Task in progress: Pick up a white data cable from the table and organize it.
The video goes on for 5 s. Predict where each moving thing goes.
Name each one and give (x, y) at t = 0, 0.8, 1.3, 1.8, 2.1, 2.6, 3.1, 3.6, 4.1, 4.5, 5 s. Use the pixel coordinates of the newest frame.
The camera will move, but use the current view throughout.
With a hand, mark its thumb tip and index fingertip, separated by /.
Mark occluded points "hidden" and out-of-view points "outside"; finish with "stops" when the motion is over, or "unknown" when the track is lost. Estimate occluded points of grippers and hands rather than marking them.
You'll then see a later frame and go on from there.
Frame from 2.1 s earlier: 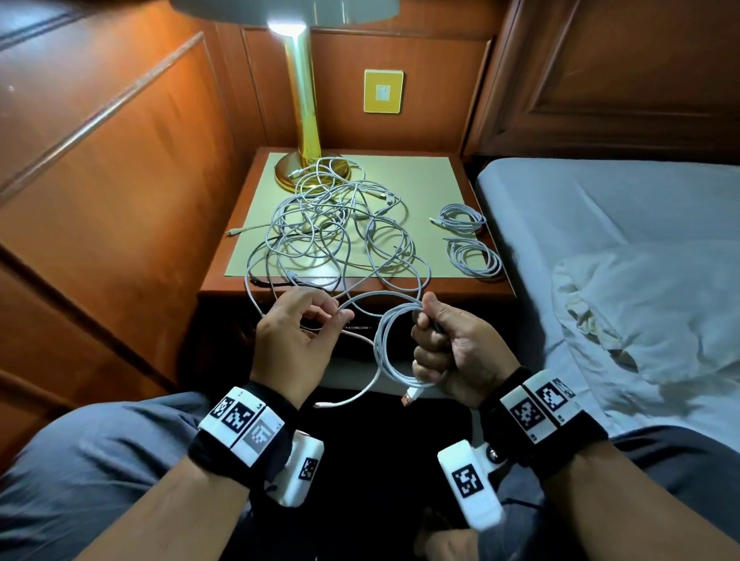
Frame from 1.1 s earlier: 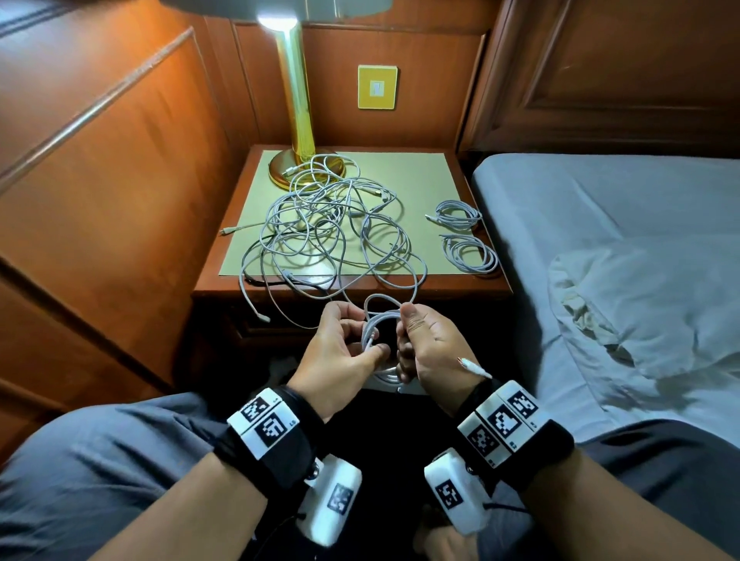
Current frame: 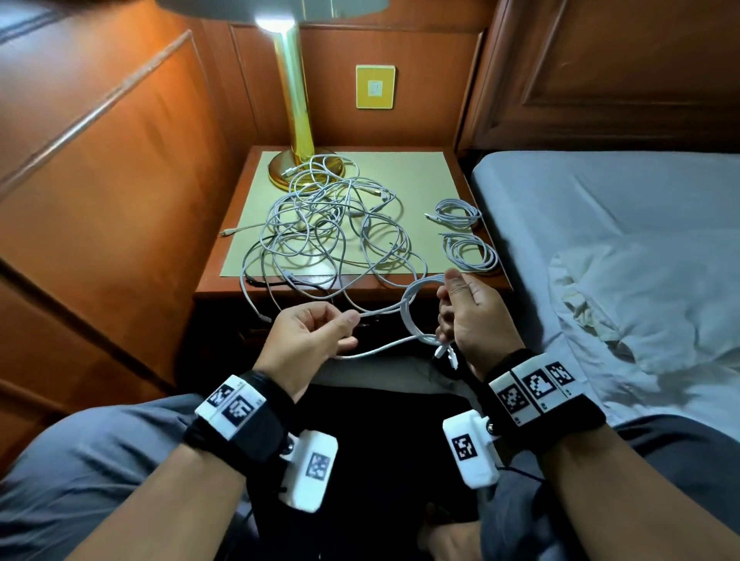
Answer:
white data cable: (425, 312) (425, 313) (412, 335) (447, 291) (452, 290) (445, 300) (471, 281) (399, 328) (395, 327) (393, 334) (385, 327)
left hand: (356, 311)/(340, 335) (392, 374)/(410, 362) (389, 351)/(389, 345) (375, 337)/(375, 331) (360, 343)/(361, 342) (385, 372)/(386, 343) (364, 341)/(361, 300) (380, 339)/(379, 300) (374, 331)/(376, 313) (377, 335)/(378, 308) (366, 325)/(368, 306)
right hand: (449, 268)/(442, 298) (435, 281)/(430, 299) (411, 307)/(413, 328) (481, 260)/(466, 273) (492, 247)/(474, 271) (485, 249)/(466, 289) (500, 248)/(481, 271) (406, 311)/(411, 331) (398, 323)/(400, 313) (396, 331)/(402, 317) (392, 339)/(403, 292)

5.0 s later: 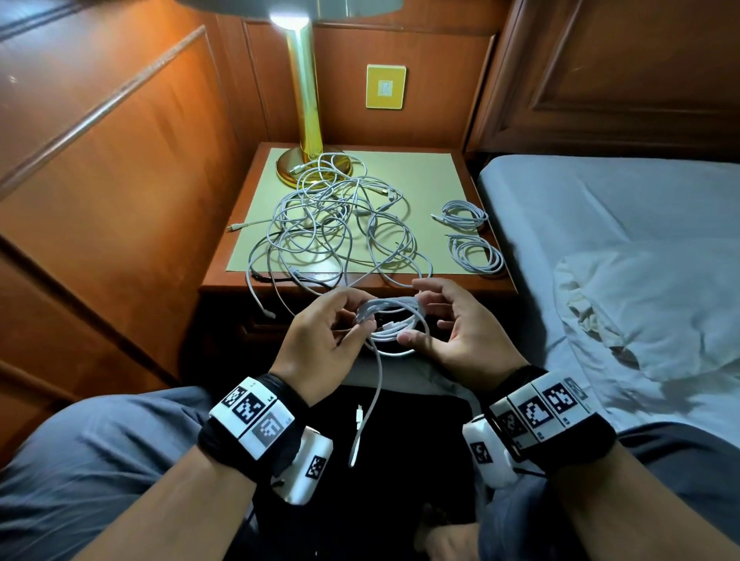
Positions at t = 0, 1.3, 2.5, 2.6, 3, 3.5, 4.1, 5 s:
white data cable: (391, 325) (350, 316) (393, 346) (390, 345) (386, 341) (401, 347) (402, 350) (407, 338)
left hand: (371, 323)/(374, 304) (336, 303)/(345, 296) (368, 300)/(371, 333) (362, 299)/(370, 332) (356, 308)/(352, 304) (369, 327)/(385, 313) (383, 328)/(388, 321) (396, 334)/(381, 326)
right hand: (397, 337)/(409, 291) (368, 387)/(375, 372) (403, 324)/(409, 326) (400, 320)/(392, 323) (398, 325)/(386, 313) (414, 315)/(404, 302) (408, 316)/(412, 302) (414, 310)/(406, 303)

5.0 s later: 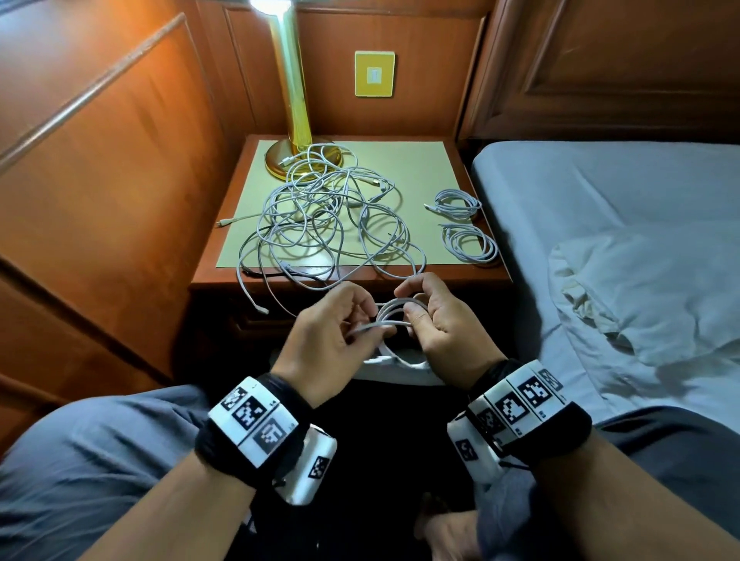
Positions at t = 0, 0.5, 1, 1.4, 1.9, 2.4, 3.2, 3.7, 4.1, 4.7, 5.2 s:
white data cable: (400, 331) (402, 337) (397, 337) (395, 330) (396, 329) (391, 322) (388, 325) (393, 314) (391, 319) (399, 316) (401, 306)
left hand: (388, 327)/(373, 319) (373, 325)/(378, 318) (389, 335)/(390, 318) (391, 341)/(387, 324) (382, 330)/(380, 314) (374, 316)/(378, 296) (367, 322)/(381, 305) (367, 311)/(371, 313) (368, 321)/(386, 322) (378, 338)/(357, 338) (374, 327)/(370, 314)
right hand: (406, 302)/(398, 295) (409, 305)/(401, 299) (404, 307)/(392, 301) (407, 306)/(395, 296) (406, 304)/(396, 295) (401, 304)/(391, 296) (399, 307)/(390, 300) (408, 294)/(397, 290) (404, 300)/(395, 293) (413, 296)/(407, 288) (417, 288)/(418, 282)

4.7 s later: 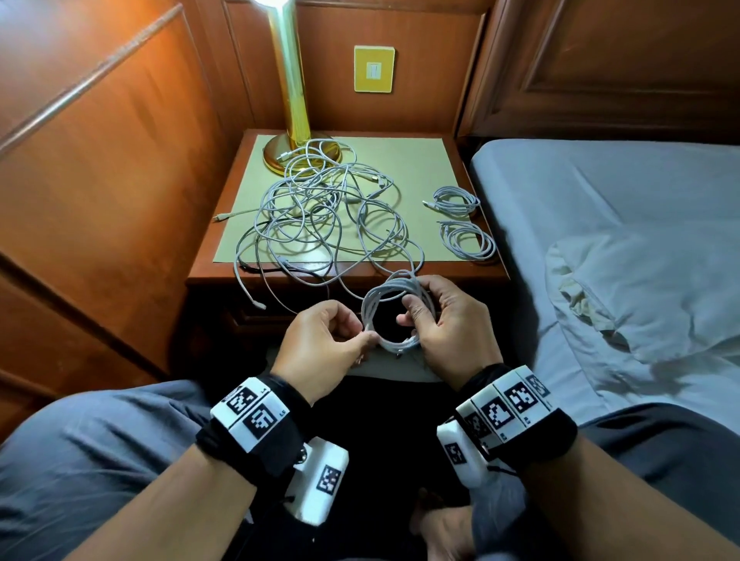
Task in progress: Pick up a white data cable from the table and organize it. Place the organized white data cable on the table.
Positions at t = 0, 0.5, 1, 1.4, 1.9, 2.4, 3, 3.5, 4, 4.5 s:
white data cable: (397, 312) (399, 302) (388, 300) (409, 226) (454, 151) (441, 159) (434, 179) (492, 244) (452, 284) (471, 254)
left hand: (376, 334)/(355, 333) (372, 322)/(368, 309) (366, 305)/(374, 299) (365, 222)/(372, 224) (375, 170)/(379, 169) (399, 164)/(401, 161) (401, 161)/(413, 121) (419, 224)/(431, 223) (421, 247)/(427, 239) (420, 225)/(425, 222)
right hand: (411, 292)/(406, 284) (415, 284)/(416, 278) (412, 286)/(408, 277) (434, 220)/(435, 212) (470, 152)/(472, 156) (452, 150)/(454, 161) (438, 146)/(430, 155) (517, 205)/(506, 208) (474, 254)/(467, 260) (492, 232)/(484, 229)

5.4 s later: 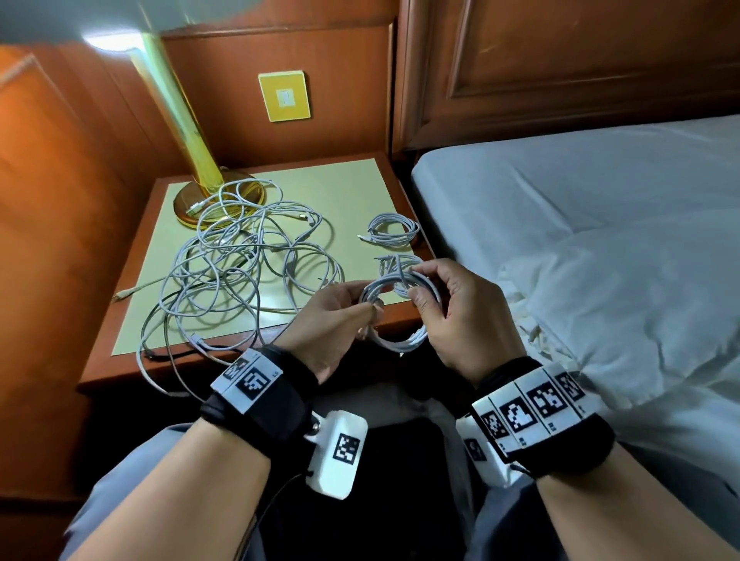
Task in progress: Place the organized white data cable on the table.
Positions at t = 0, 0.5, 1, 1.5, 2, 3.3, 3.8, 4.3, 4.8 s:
white data cable: (399, 311) (432, 278) (416, 286) (406, 287) (399, 310) (409, 289) (411, 282) (420, 305) (419, 315)
left hand: (384, 312)/(402, 297) (385, 305)/(376, 313) (391, 304)/(391, 318) (391, 297)/(387, 267) (393, 290)/(394, 269) (376, 309)/(391, 310) (395, 306)/(402, 302) (404, 308)/(404, 307) (399, 321)/(397, 321)
right hand: (415, 287)/(413, 271) (464, 252)/(462, 228) (437, 259)/(429, 239) (429, 261)/(421, 235) (413, 282)/(397, 267) (438, 272)/(428, 265) (438, 261)/(436, 258) (426, 283)/(421, 280) (422, 287)/(416, 286)

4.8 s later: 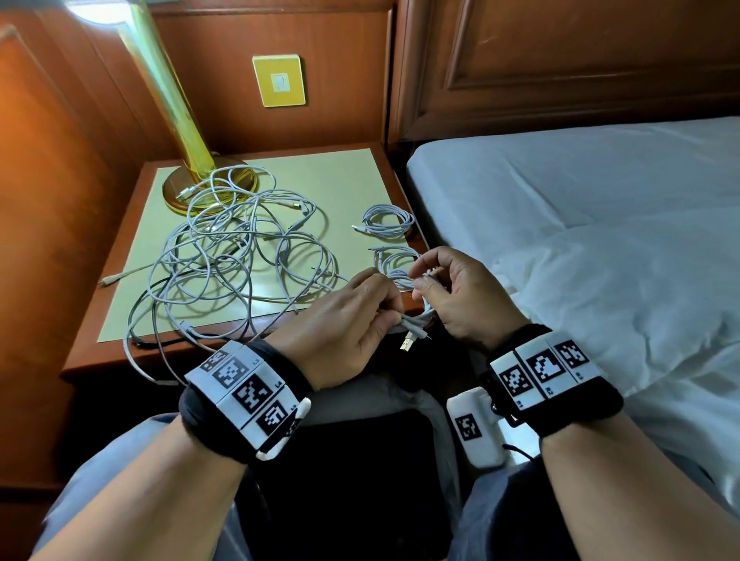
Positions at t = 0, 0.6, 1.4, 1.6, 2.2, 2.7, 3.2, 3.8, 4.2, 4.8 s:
white data cable: (414, 305) (405, 313) (392, 323) (387, 318) (384, 320) (387, 303) (389, 275) (365, 238) (374, 172) (372, 181)
left hand: (394, 311)/(392, 310) (392, 312)/(387, 306) (393, 318)/(388, 316) (386, 303)/(380, 304) (367, 305)/(371, 299) (363, 319)/(374, 314) (358, 272)/(365, 262) (293, 228)/(308, 236) (269, 217)/(277, 223) (281, 215)/(286, 213)
right hand: (418, 278)/(412, 276) (413, 284)/(403, 288) (395, 299)/(391, 308) (391, 299)/(387, 310) (391, 293)/(390, 304) (396, 277)/(395, 279) (397, 271)/(409, 226) (393, 236)/(388, 229) (395, 175)/(393, 178) (387, 173)/(384, 180)

